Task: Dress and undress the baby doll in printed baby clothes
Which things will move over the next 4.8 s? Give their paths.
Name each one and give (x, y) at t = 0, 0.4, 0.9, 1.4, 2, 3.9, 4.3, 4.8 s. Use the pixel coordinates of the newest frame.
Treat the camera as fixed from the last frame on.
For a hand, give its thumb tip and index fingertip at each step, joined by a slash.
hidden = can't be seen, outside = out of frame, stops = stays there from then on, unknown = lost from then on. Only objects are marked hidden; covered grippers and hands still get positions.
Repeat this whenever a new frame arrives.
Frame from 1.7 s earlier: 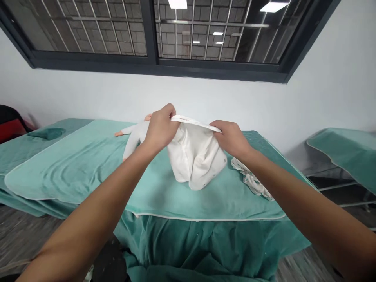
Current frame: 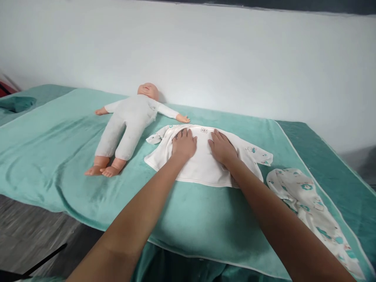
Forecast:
baby doll: (133, 116) (133, 116) (133, 116) (133, 116) (133, 116) (136, 109) (206, 148) (206, 158)
left hand: (195, 137)/(190, 129) (197, 156)/(193, 145) (160, 145)/(151, 131) (149, 145)/(154, 133) (178, 169)/(171, 179) (112, 95)/(121, 104) (202, 147)/(199, 145) (188, 149)/(195, 152)
right hand: (210, 140)/(211, 132) (199, 152)/(203, 142) (194, 163)/(199, 150) (190, 142)/(198, 133) (214, 175)/(216, 159) (142, 63)/(152, 70) (214, 113)/(218, 111) (176, 129)/(178, 122)

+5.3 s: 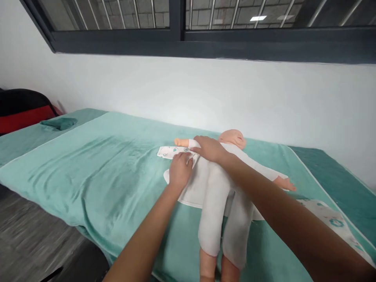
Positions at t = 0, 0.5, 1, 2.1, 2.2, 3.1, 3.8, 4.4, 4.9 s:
baby doll: (226, 179) (227, 181) (229, 178) (211, 171) (213, 181) (213, 174) (204, 168) (205, 174) (207, 179)
printed baby shirt: (197, 184) (190, 180) (194, 179) (238, 191) (240, 192) (223, 179) (233, 182) (231, 176) (217, 165)
left hand: (193, 160)/(194, 157) (176, 147)/(172, 150) (199, 154)/(198, 155) (219, 151)/(214, 155) (232, 161)/(229, 165) (248, 168)/(249, 166) (233, 160)/(234, 158) unknown
right hand: (191, 148)/(194, 145) (188, 155)/(194, 155) (195, 153)/(195, 154) (230, 165)/(227, 153) (230, 166)/(226, 153) (274, 163)/(272, 161) (290, 157)/(282, 167) (245, 174)/(247, 159) (227, 189)/(222, 188)

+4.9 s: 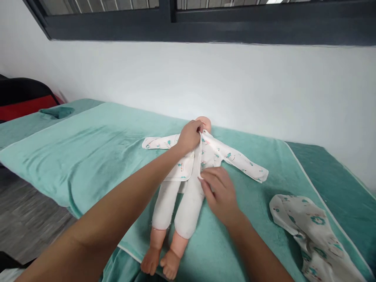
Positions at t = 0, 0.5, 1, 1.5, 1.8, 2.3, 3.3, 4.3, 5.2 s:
baby doll: (191, 168) (191, 168) (191, 168) (191, 168) (191, 168) (191, 168) (180, 177) hidden hidden
printed baby shirt: (200, 155) (199, 158) (192, 160) (192, 160) (192, 160) (192, 160) (187, 166) hidden hidden
printed baby pants: (314, 239) (314, 239) (314, 239) (314, 239) (314, 239) (314, 239) (314, 239) (330, 255) (227, 199)
left hand: (199, 133)/(201, 133) (195, 139)/(198, 133) (158, 158)/(157, 146) (151, 147)/(149, 139) (146, 146)/(148, 139) (160, 173)/(164, 171) (171, 157)/(178, 154) (159, 184)/(164, 175) (194, 239)/(198, 178)
right hand: (203, 178)/(197, 176) (204, 178)/(203, 185) (226, 193)/(222, 193) (234, 196)/(238, 191) (241, 170)/(251, 163) (215, 187)/(221, 174) unknown

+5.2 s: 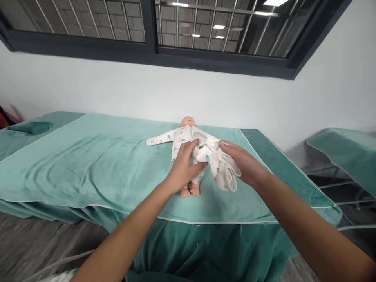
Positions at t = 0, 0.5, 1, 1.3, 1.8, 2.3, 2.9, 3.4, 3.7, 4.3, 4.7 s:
printed baby pants: (213, 161) (188, 147) (190, 147) (207, 131) (191, 147) (200, 169) (205, 171) (200, 170) (194, 161) (192, 161) (192, 178)
left hand: (204, 163)/(200, 141) (191, 127)/(188, 134) (192, 131)/(195, 133) (202, 122)/(200, 98) (184, 97)/(181, 103) (219, 139)/(207, 142) (224, 141)/(215, 146) (209, 132)/(213, 137) (192, 127)/(201, 124) (194, 147)/(197, 135) (198, 158)/(199, 156)
right hand: (217, 141)/(209, 142) (245, 112)/(226, 107) (204, 146)/(195, 142) (210, 111)/(209, 108) (206, 116)/(201, 119) (215, 104)/(228, 111) (215, 102)/(220, 116) (210, 117)/(206, 120) (211, 122)/(199, 125) (213, 125)/(202, 128) (208, 152)/(199, 149)

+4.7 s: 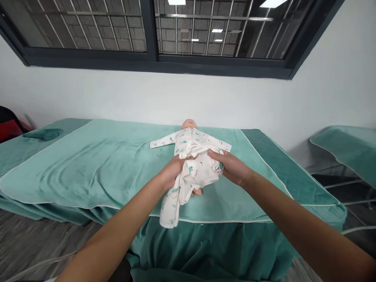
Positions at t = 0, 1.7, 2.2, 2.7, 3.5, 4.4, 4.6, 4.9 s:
printed baby pants: (193, 176) (201, 181) (195, 165) (192, 164) (187, 168) (186, 166) (188, 168) (188, 170)
left hand: (198, 158)/(200, 156) (206, 172)/(208, 162) (190, 151)/(194, 148) (191, 151)/(192, 148) (191, 151)/(190, 151) (187, 144)/(189, 149) (189, 152)/(190, 155) (189, 156)/(189, 156)

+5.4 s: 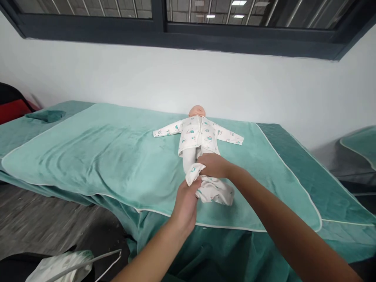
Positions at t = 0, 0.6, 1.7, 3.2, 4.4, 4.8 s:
printed baby pants: (209, 186) (194, 191) (192, 179) (197, 164) stops
left hand: (204, 176)/(203, 172) (187, 183)/(186, 182) (182, 162)/(182, 166) (175, 142)/(176, 144) (159, 142)/(155, 144) (179, 148)/(179, 147)
right hand: (199, 170)/(201, 172) (195, 174)/(198, 176) (194, 171)/(193, 161) (211, 145)/(213, 143) (238, 148)/(239, 153) (211, 158)/(214, 158)

